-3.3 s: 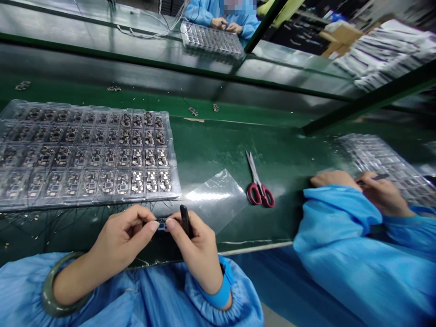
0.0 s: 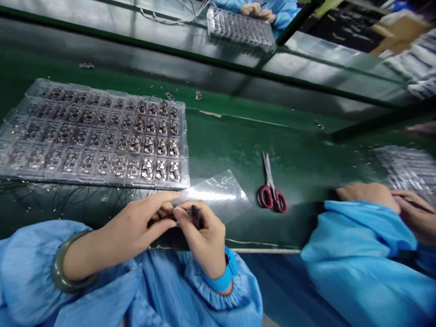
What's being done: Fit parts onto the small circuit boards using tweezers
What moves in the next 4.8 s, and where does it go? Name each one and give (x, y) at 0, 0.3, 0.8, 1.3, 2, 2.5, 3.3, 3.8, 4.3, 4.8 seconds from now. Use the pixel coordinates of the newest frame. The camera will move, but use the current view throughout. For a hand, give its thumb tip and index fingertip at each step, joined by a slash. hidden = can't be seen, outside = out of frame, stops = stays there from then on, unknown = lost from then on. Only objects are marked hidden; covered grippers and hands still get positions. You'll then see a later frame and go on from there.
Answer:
black tweezers: (196, 215) (208, 211) (202, 209) (233, 219) (215, 228) (217, 228) (221, 229) (213, 224) (216, 236) (235, 234)
small circuit board: (173, 212) (179, 216) (175, 210) (177, 242) (170, 254) (171, 254) (174, 236) (171, 232) (170, 231) (174, 229)
left hand: (169, 219)/(181, 202) (170, 207)/(171, 214) (168, 205)/(166, 212) (167, 227)/(164, 236) (164, 240)/(160, 249) (164, 240)/(160, 249) (167, 225)/(167, 232) (168, 222)/(167, 229) (168, 222)/(166, 229) (167, 218)/(167, 224)
right hand: (177, 210)/(176, 211) (186, 204)/(185, 209) (180, 201)/(181, 205) (226, 209)/(211, 213) (193, 218)/(197, 220) (194, 217)/(197, 216) (202, 215)/(206, 211) (191, 210)/(196, 207) (185, 220)/(191, 214) (223, 221)/(212, 219)

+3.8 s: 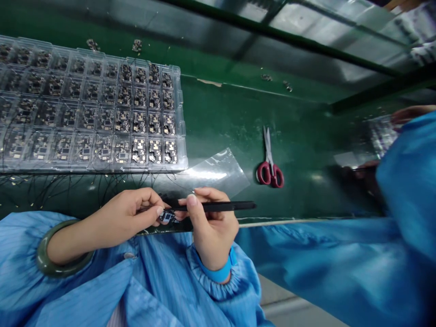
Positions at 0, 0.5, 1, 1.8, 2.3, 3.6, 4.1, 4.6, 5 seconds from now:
black tweezers: (215, 207) (218, 220) (239, 216) (195, 219) (200, 218) (126, 174) (159, 210) (255, 210) (225, 204)
small circuit board: (169, 217) (168, 216) (172, 214) (166, 208) (168, 208) hidden hidden hidden hidden
small circuit board: hidden hidden hidden hidden hidden hidden hidden (54, 84) (120, 147)
left hand: (165, 207)/(165, 214) (165, 208)/(163, 214) (164, 204)/(165, 209) (159, 199)/(156, 194) (156, 200)/(164, 195) (123, 217)/(131, 229) (56, 87)/(60, 84) (69, 82)/(56, 80) (113, 150)/(109, 128)
right hand: (190, 194)/(195, 190) (183, 204)/(191, 198) (226, 203)/(213, 202) (175, 205)/(172, 212) (177, 203)/(174, 210) (127, 164)/(116, 153) (155, 187)/(144, 167) (240, 195)/(225, 189) (204, 197)/(196, 188)

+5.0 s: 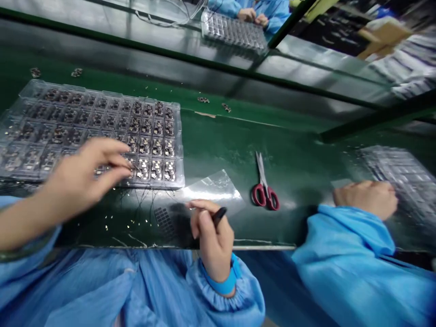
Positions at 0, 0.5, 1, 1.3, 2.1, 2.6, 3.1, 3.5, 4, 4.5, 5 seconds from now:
black tweezers: (216, 219) (197, 216) (197, 216) (196, 218) (220, 219) (213, 229) (209, 228) (212, 227) (210, 227) (221, 227) (196, 211)
small circuit board: (129, 164) (166, 214) (165, 212) (164, 213) (170, 215) (167, 250) (164, 251) (163, 250) (163, 250) (163, 248) (165, 240)
left hand: (124, 167)/(123, 149) (160, 210)/(163, 211) (156, 207)/(158, 210) (157, 206)/(155, 215) (155, 208)/(153, 219) (158, 238)/(156, 251) (156, 238)/(154, 250) (156, 239)/(152, 250) (155, 239)/(152, 248) (156, 238)/(153, 246) (155, 232)/(154, 240)
right hand: (198, 212)/(191, 203) (173, 210)/(171, 211) (173, 209)/(170, 209) (171, 210)/(169, 210) (215, 209)/(198, 208) (190, 221)/(194, 223) (188, 222)/(191, 224) (189, 221)/(191, 223) (187, 221)/(190, 224) (204, 221)/(207, 224) (172, 211)/(179, 209)

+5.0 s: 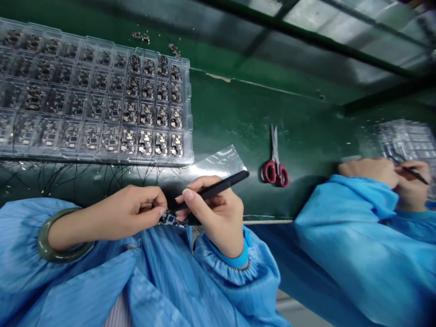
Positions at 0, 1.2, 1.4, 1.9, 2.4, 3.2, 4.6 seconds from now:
black tweezers: (211, 191) (208, 191) (207, 190) (207, 190) (208, 196) (205, 212) (198, 237)
small circuit board: (173, 219) (171, 219) (171, 220) (170, 219) (168, 219) (169, 199) (166, 204)
left hand: (162, 212)/(161, 219) (161, 211)/(158, 218) (159, 213)/(157, 219) (159, 213)/(155, 220) (159, 212)/(155, 218) (158, 201)/(161, 201) (151, 202)/(158, 206)
right hand: (183, 191)/(190, 188) (181, 188)/(185, 187) (182, 188)/(185, 188) (181, 188)/(185, 187) (177, 194)/(180, 191) (178, 197)/(175, 199) (171, 214)/(164, 201)

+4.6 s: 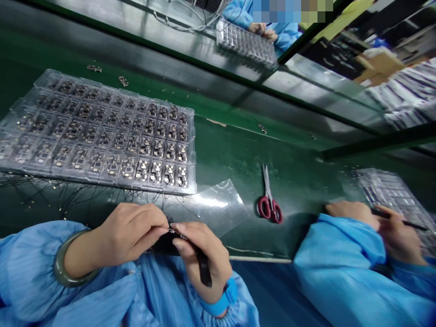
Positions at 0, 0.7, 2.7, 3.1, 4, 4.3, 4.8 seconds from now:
black tweezers: (203, 265) hidden (218, 237) (214, 234) (212, 216) (213, 219) (217, 218)
small circuit board: (174, 232) hidden (290, 97) stops
small circuit board: hidden hidden hidden (80, 132) (176, 208) stops
left hand: (161, 228)/(167, 232) (99, 189)/(100, 178) (80, 135)/(80, 132) (84, 138)/(83, 133) (170, 202)/(169, 208) (166, 202)/(166, 208) (166, 202)/(164, 209)

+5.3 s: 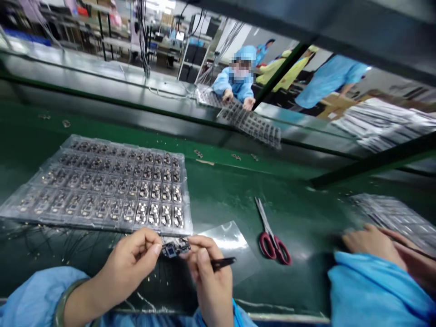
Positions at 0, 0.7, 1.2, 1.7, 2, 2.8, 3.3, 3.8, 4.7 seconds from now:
black tweezers: (221, 263) (238, 275) (204, 287) (209, 290) (227, 286) (238, 275) (215, 281) stops
small circuit board: (175, 247) (179, 254) (178, 267) (178, 265) (182, 267) (183, 325) (168, 326) stops
left hand: (160, 241)/(158, 252) (168, 247)/(162, 254) (171, 258)/(169, 265) (172, 258)/(168, 263) (172, 258)/(168, 263) (172, 301)/(171, 313) (163, 310)/(164, 325) (162, 310)/(163, 325) (161, 309)/(160, 322)
right hand: (197, 242)/(185, 237) (223, 260)/(209, 257) (186, 271)/(181, 265) (185, 263)/(181, 263) (212, 268)/(197, 261) (217, 259)/(219, 256) (193, 274)/(194, 275) (194, 274)/(196, 275) (190, 274)/(192, 270)

